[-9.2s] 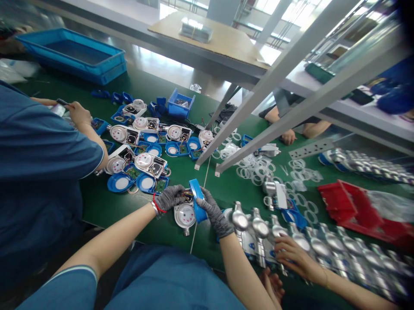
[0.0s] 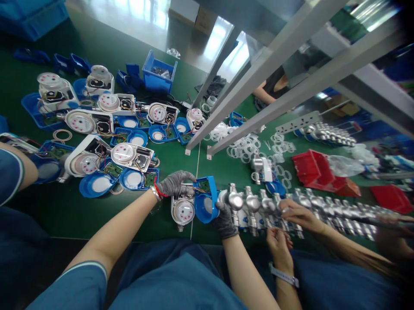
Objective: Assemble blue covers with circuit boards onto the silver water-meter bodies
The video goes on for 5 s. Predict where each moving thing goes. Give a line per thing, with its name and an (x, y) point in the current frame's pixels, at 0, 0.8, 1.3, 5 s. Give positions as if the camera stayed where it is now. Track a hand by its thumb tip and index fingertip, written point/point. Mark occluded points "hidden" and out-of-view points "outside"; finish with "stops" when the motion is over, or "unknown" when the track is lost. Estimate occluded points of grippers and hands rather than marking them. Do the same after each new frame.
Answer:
silver water-meter body: (183, 207) (183, 207) (183, 208) (215, 199)
blue cover with circuit board: (206, 199) (200, 198) (192, 199) (201, 204)
left hand: (195, 192)/(196, 181) (186, 195)/(188, 189) (181, 191)/(183, 188) (155, 152)/(151, 142)
right hand: (215, 202)/(209, 198) (238, 204)/(238, 200) (186, 208)/(196, 190) (154, 223)/(154, 210)

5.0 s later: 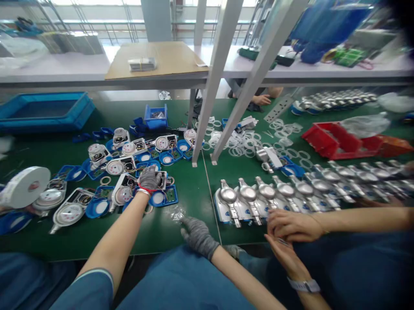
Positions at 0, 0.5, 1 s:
silver water-meter body: (153, 180) (169, 199) (168, 204)
blue cover with circuit board: (164, 197) (188, 202) (194, 217)
left hand: (166, 172)/(162, 166) (148, 186)/(149, 183) (86, 221)/(96, 215)
right hand: (181, 229)/(178, 219) (185, 220)/(184, 212) (198, 237)/(197, 229)

